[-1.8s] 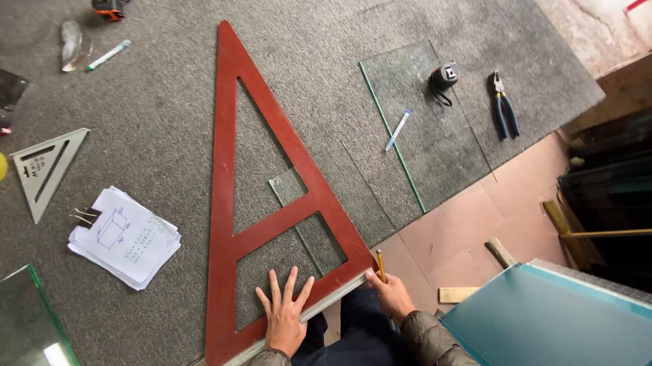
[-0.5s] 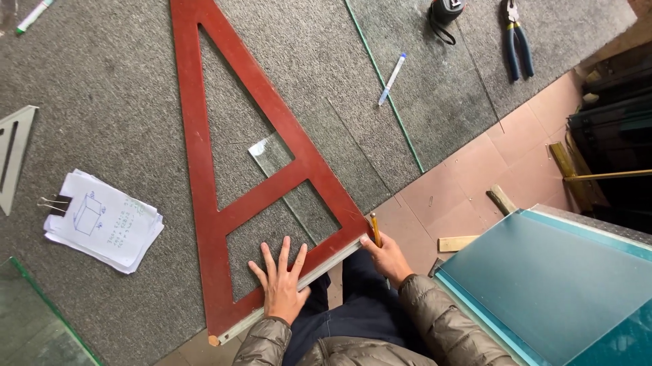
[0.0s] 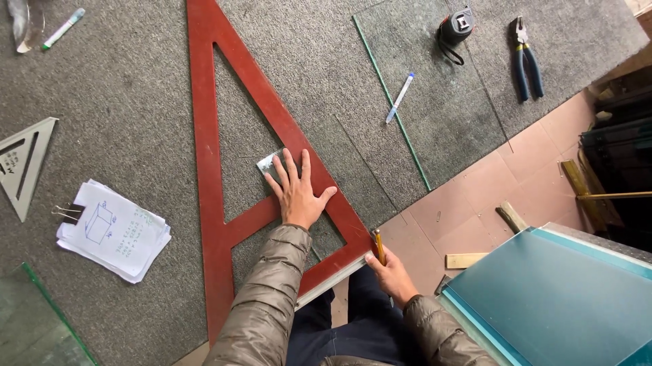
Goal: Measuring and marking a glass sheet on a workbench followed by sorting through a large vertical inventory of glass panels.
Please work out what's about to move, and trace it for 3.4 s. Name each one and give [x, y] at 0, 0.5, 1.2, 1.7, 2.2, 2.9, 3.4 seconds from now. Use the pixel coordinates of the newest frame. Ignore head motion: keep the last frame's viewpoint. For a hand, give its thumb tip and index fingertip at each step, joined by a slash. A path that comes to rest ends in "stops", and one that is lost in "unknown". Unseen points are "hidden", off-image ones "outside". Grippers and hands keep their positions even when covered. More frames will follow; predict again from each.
large red triangular square: [261, 213] [270, 205] [272, 202] [272, 199] [267, 200] [239, 197] [207, 185]
yellow-handled glass cutter: [380, 247] [380, 246] [381, 246] [381, 246] [384, 244] [422, 197] [339, 135]
right hand: [366, 257]/[365, 246] [366, 260]/[365, 251] [367, 254]/[364, 253] [367, 254]/[366, 255] [372, 252]/[368, 263] [419, 185]/[405, 182] [314, 131]/[312, 127]

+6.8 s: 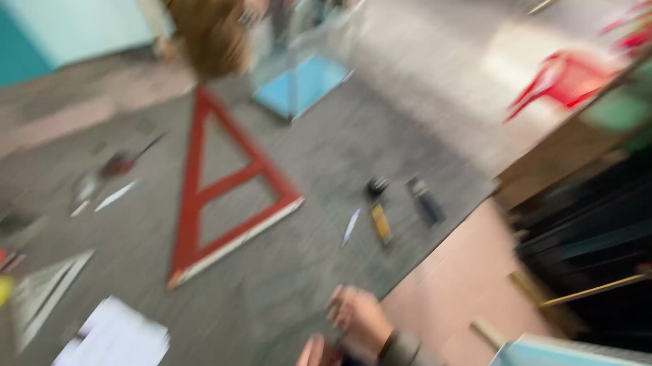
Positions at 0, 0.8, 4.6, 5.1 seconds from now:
small clear glass sheet: [316, 310] [298, 300] [274, 321] [221, 325]
left hand: [327, 351]/[322, 337] [306, 322]/[318, 342] outside outside
right hand: [337, 295]/[333, 299] [325, 306]/[330, 326] outside unknown

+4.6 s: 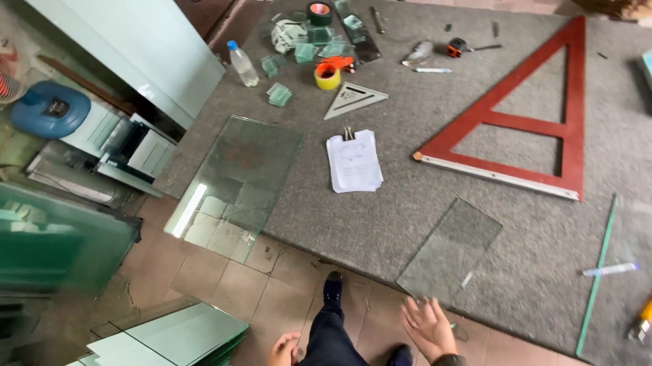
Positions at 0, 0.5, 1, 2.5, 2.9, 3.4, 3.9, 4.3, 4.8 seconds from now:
small clear glass sheet: [450, 252] [415, 207] [379, 161] [255, 130] stops
left hand: [294, 341]/[301, 337] [241, 245]/[249, 244] [237, 222]/[243, 218] [233, 135]/[220, 129] [235, 137]/[221, 129] [236, 138]/[223, 128] [236, 137]/[224, 128] [233, 132]/[223, 126] [228, 120]/[224, 121]

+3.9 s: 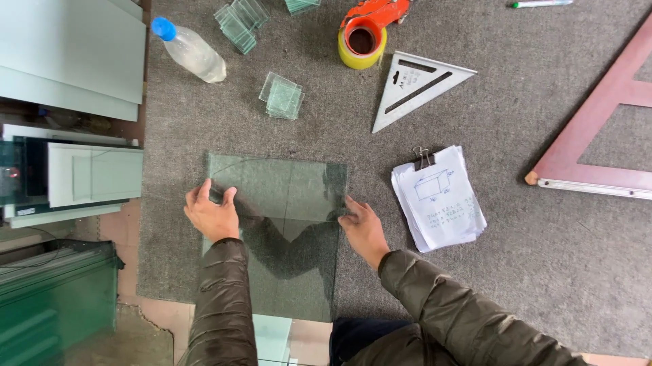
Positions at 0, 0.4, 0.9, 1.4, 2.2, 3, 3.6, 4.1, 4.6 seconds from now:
left hand: [235, 192]/[209, 183] [229, 190]/[208, 185] [218, 184]/[206, 179] [223, 179]/[206, 176] [233, 173]/[213, 170] [219, 179]/[207, 177] [216, 181]/[208, 179] [343, 174]/[343, 158] [342, 176]/[345, 166]
right hand: [341, 220]/[347, 199] [340, 220]/[341, 202] [338, 212]/[345, 204] [340, 188]/[346, 176] [344, 183]/[349, 176] [355, 177]/[361, 167] [348, 186]/[351, 170] [477, 312]/[478, 318] unknown

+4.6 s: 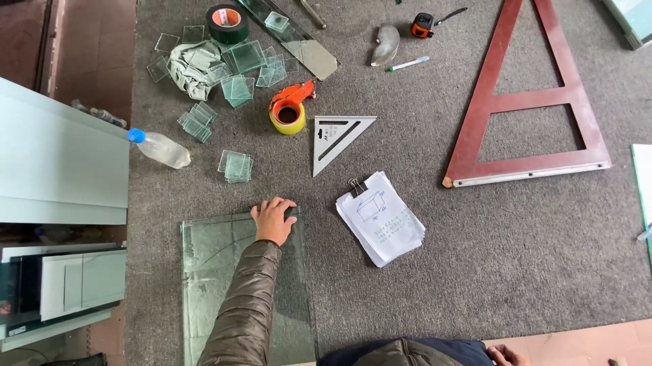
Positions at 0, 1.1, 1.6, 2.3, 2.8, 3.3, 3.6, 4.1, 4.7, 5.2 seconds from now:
small clear glass sheet: [240, 240] [255, 241] [255, 241] [255, 241] [255, 241] [255, 241] [255, 241] [254, 241] [253, 241] [276, 247]
black and orange tape measure: hidden outside outside [603, 257] [474, 364] [445, 342] [409, 309] [302, 262] [299, 295] [319, 336]
left hand: [295, 218]/[295, 209] [324, 252]/[313, 234] [398, 365]/[392, 354] [521, 277]/[518, 280] [447, 333]/[442, 312] [386, 301]/[382, 294] [277, 281]/[271, 272] [273, 288]/[270, 286] [245, 268]/[241, 262] [288, 290]/[285, 274]

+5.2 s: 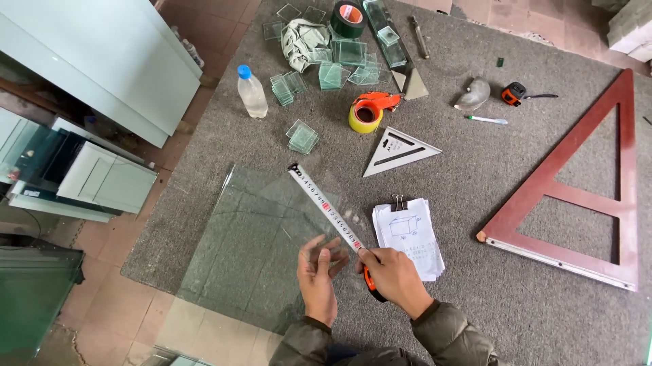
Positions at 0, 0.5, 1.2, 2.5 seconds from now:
small clear glass sheet: [314, 216] [312, 228] [311, 240] [271, 215]
black and orange tape measure: [375, 283] [414, 323] [433, 316] [448, 351]
left hand: [323, 252]/[321, 238] [317, 251]/[311, 236] [324, 251]/[318, 240] [275, 219]/[269, 218]
right hand: [363, 253]/[361, 275] [401, 299]/[414, 323] [420, 301]/[430, 331] [442, 324]/[437, 324]

